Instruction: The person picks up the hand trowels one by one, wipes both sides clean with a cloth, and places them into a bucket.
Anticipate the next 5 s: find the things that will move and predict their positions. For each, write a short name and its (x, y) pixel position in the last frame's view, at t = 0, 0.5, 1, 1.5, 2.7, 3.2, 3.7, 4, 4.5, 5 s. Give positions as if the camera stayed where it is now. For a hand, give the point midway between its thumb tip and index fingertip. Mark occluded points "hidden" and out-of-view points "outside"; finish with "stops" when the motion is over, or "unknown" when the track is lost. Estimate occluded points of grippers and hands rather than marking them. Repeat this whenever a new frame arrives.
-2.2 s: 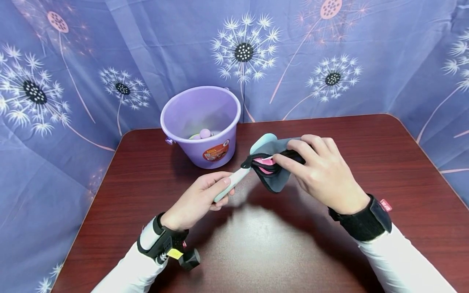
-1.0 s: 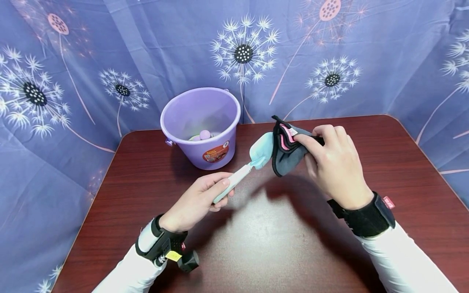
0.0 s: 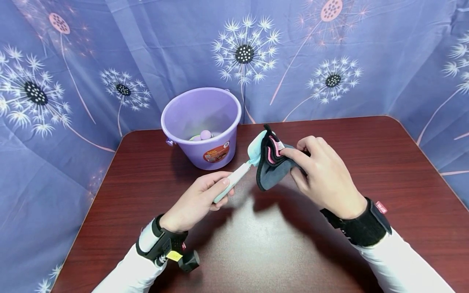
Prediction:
light blue hand trowel: (245, 167) (245, 167) (243, 167) (244, 167) (245, 166) (241, 161) (238, 159) (238, 159) (240, 160) (243, 162)
gray and pink cloth: (277, 160) (271, 167) (270, 172) (279, 163) (294, 148) (283, 154) (272, 165) (267, 171) (266, 173) (272, 170)
right hand: (292, 157) (287, 162) (283, 166) (292, 156) (309, 142) (298, 149) (285, 161) (281, 166) (280, 168) (288, 161)

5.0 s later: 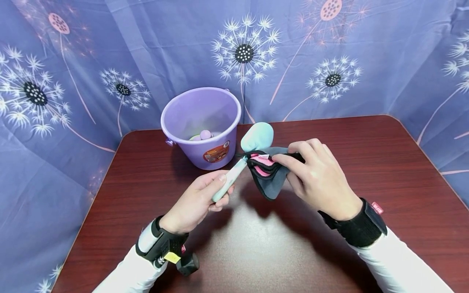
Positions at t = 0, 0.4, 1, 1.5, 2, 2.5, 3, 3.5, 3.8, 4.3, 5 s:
light blue hand trowel: (243, 162) (244, 163) (246, 167) (248, 170) (249, 172) (249, 173) (247, 173) (248, 173) (250, 173) (250, 172) (248, 167)
gray and pink cloth: (272, 169) (282, 160) (291, 150) (293, 149) (286, 156) (276, 164) (272, 169) (279, 164) (285, 158) (293, 151) (290, 152)
left hand: (233, 183) (234, 184) (235, 185) (238, 185) (240, 186) (240, 187) (239, 188) (239, 188) (240, 189) (239, 190) (237, 186)
right hand: (288, 160) (296, 151) (307, 143) (309, 142) (303, 147) (291, 157) (284, 164) (290, 156) (298, 150) (307, 143) (305, 146)

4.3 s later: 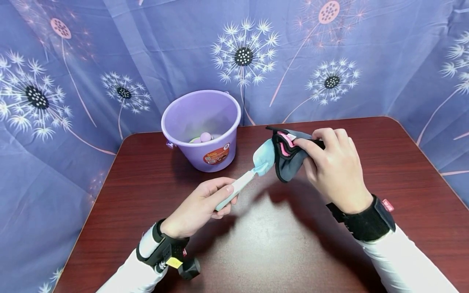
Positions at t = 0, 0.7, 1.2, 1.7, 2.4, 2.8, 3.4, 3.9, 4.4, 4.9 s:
light blue hand trowel: (250, 174) (248, 169) (243, 165) (241, 162) (223, 145) (198, 124) (180, 107) (181, 116) (183, 121) (192, 132)
gray and pink cloth: (292, 153) (289, 153) (277, 165) (270, 176) (275, 182) (281, 184) (288, 184) (290, 186) stops
left hand: (239, 192) (237, 188) (234, 184) (232, 183) (211, 170) (190, 146) (171, 117) (171, 117) (178, 119) (186, 125)
right hand: (307, 145) (304, 148) (289, 160) (282, 171) (289, 175) (296, 176) (304, 178) (306, 179) stops

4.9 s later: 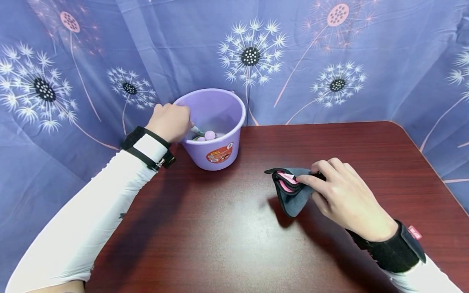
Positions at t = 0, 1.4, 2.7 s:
gray and pink cloth: (294, 189) (298, 183) (289, 147)
left hand: (191, 123) (195, 107) (233, 175)
right hand: (311, 183) (314, 178) (303, 150)

